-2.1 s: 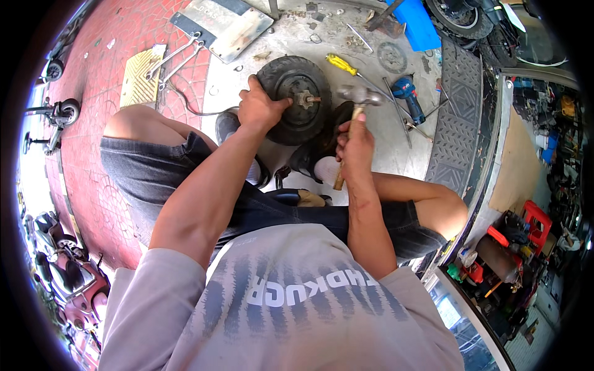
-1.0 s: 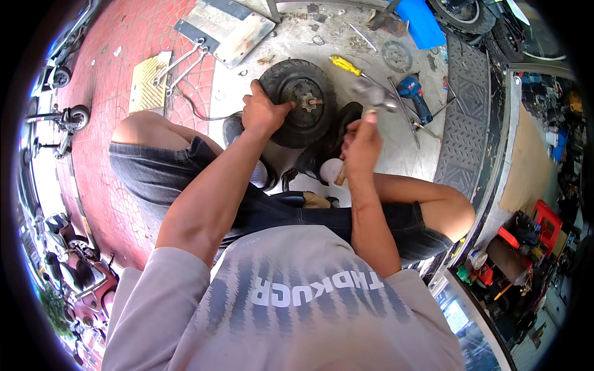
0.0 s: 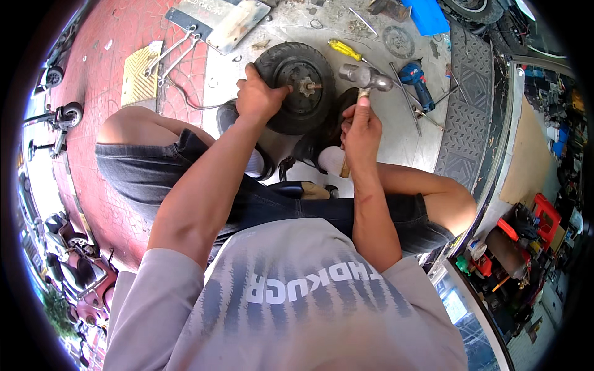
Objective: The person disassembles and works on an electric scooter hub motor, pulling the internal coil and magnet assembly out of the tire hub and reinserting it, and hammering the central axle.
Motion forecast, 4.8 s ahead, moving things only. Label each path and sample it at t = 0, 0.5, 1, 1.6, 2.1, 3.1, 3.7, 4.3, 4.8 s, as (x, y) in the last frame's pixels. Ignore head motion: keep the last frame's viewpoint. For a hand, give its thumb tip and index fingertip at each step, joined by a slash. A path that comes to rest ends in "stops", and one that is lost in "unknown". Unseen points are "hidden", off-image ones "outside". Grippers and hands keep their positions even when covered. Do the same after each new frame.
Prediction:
wooden-handled ball-peen hammer: (358, 114) (351, 112) (393, 122) stops
left hand: (289, 91)/(249, 69) (284, 91)/(249, 73) (293, 90)/(254, 66) (295, 82)/(260, 65) (281, 93)/(249, 82) (280, 90)/(249, 78) (279, 84)/(248, 76) unknown
right hand: (357, 103)/(339, 123) (350, 94)/(341, 111) (381, 96)/(376, 99) (371, 56)/(374, 61) (349, 27)/(355, 24) (315, 32)/(319, 35) (328, 67)/(334, 69) (325, 75)/(330, 80) (350, 20)/(352, 19)

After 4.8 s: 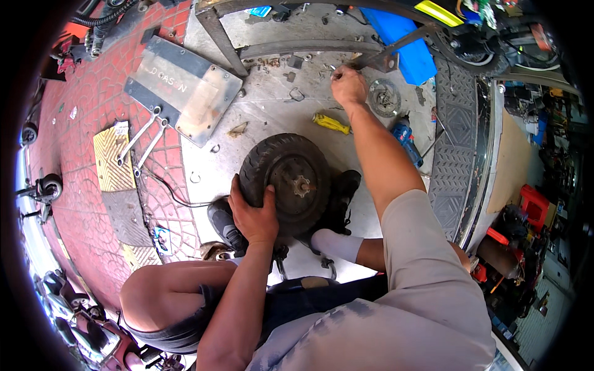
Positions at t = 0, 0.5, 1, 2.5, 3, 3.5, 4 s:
handful of small metal bolts: (338, 78) (334, 73) (327, 66) (330, 71) (317, 77) (320, 77) (355, 95)
right hand: (334, 77)/(336, 74) (331, 77)/(334, 71) (323, 68)/(325, 56) (325, 72)/(327, 66) (315, 78)/(315, 73) (316, 78)/(320, 73) (362, 88)/(357, 85)

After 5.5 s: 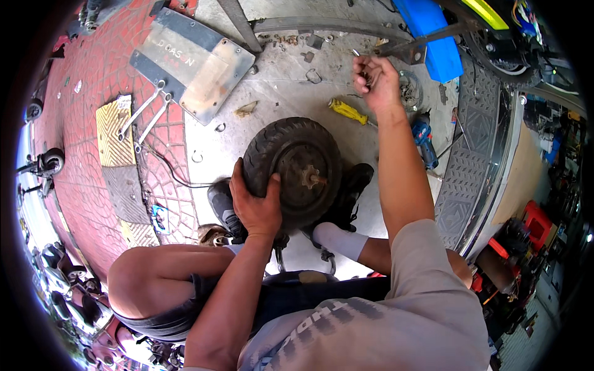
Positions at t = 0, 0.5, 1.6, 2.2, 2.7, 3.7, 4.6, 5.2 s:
black scooter wheel with hub motor: (292, 173) (293, 174) (293, 174) (292, 172) (289, 170) (287, 169) (312, 171) (290, 192)
handful of small metal bolts: (370, 78) (349, 64) (301, 148) (293, 145) (286, 147) (282, 155) (329, 143) (306, 168)
left hand: (276, 175)/(239, 160) (276, 176)/(239, 158) (281, 170)/(243, 153) (268, 160)/(239, 148) (269, 163)/(236, 151) (270, 170)/(237, 151) (309, 177)/(268, 132) (287, 194)/(251, 148)
right hand: (370, 54)/(357, 61) (339, 62)/(348, 62) (298, 156)/(297, 149) (289, 152)/(291, 143) (285, 154)/(284, 148) (282, 163)/(282, 157) (319, 146)/(323, 143) (296, 170)/(299, 166)

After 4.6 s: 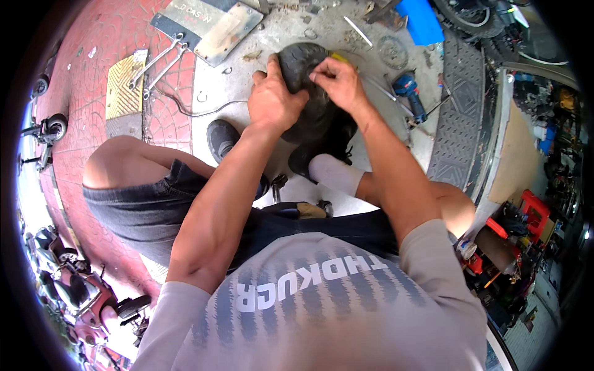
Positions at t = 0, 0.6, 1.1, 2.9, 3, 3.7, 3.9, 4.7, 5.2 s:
black scooter wheel with hub motor: (306, 93) (286, 115) (283, 112) stops
handful of small metal bolts: (321, 75) (301, 98) (296, 101) (297, 98) (297, 98) (303, 92) (335, 102) (319, 106) (317, 105)
left hand: (303, 97)/(269, 60) (282, 117)/(253, 74) (280, 109)/(249, 72) (278, 107)/(252, 71) (278, 107)/(252, 71) (281, 106)/(253, 74) (278, 106)/(249, 72) (273, 104)/(243, 72) (273, 104)/(244, 71)
right hand: (312, 77)/(316, 75) (291, 99)/(295, 97) (287, 99)/(291, 96) (289, 99)/(294, 95) (289, 98)/(294, 95) (299, 87)/(303, 88) (332, 89)/(331, 85) (312, 96)/(311, 92) (309, 93)/(308, 90)

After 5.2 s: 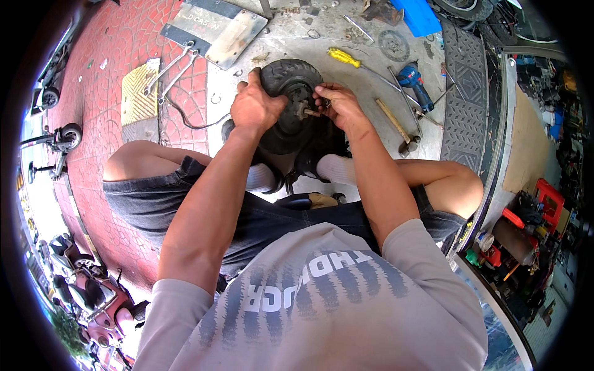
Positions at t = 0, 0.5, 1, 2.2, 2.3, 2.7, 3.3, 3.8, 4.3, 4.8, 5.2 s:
black scooter wheel with hub motor: (290, 106) (288, 106) (289, 106) (291, 105) (291, 105) (293, 105) (293, 103) (291, 105) (301, 123) (290, 121) (287, 121)
handful of small metal bolts: (325, 100) (320, 96) (318, 95) (320, 86) (320, 86) (333, 97) (357, 105) (316, 116) (322, 122) (307, 121) (302, 122)
right hand: (317, 89)/(316, 86) (312, 87)/(311, 83) (307, 88)/(309, 85) (309, 84)/(314, 86) (310, 84)/(314, 86) (329, 86)/(327, 85) (357, 89)/(351, 85) (311, 100)/(310, 103) (322, 112)/(320, 109) (295, 119)/(300, 118) (294, 121)/(300, 120)

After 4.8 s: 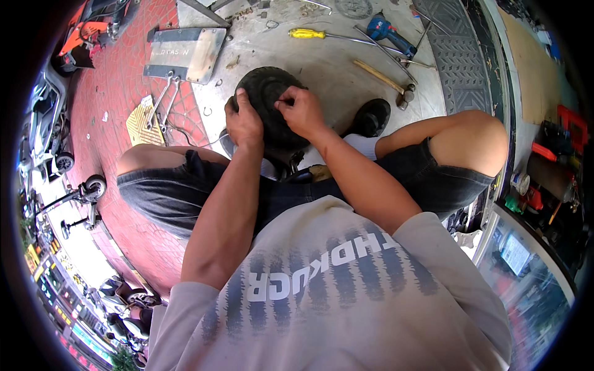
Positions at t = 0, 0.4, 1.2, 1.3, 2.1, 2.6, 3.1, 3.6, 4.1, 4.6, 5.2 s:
handful of small metal bolts: (287, 102) (280, 104) (280, 105) (280, 105) (277, 99) (281, 97) (282, 95) (299, 99) (301, 100) (306, 105) (301, 109)
right hand: (275, 104)/(280, 102) (273, 106)/(279, 103) (274, 106)/(278, 103) (274, 106)/(278, 102) (271, 103)/(278, 99) (273, 101)/(277, 98) (273, 97)/(283, 97) (301, 94)/(295, 88) (301, 94)/(295, 92) (297, 105)/(304, 107) (291, 112)/(297, 114)

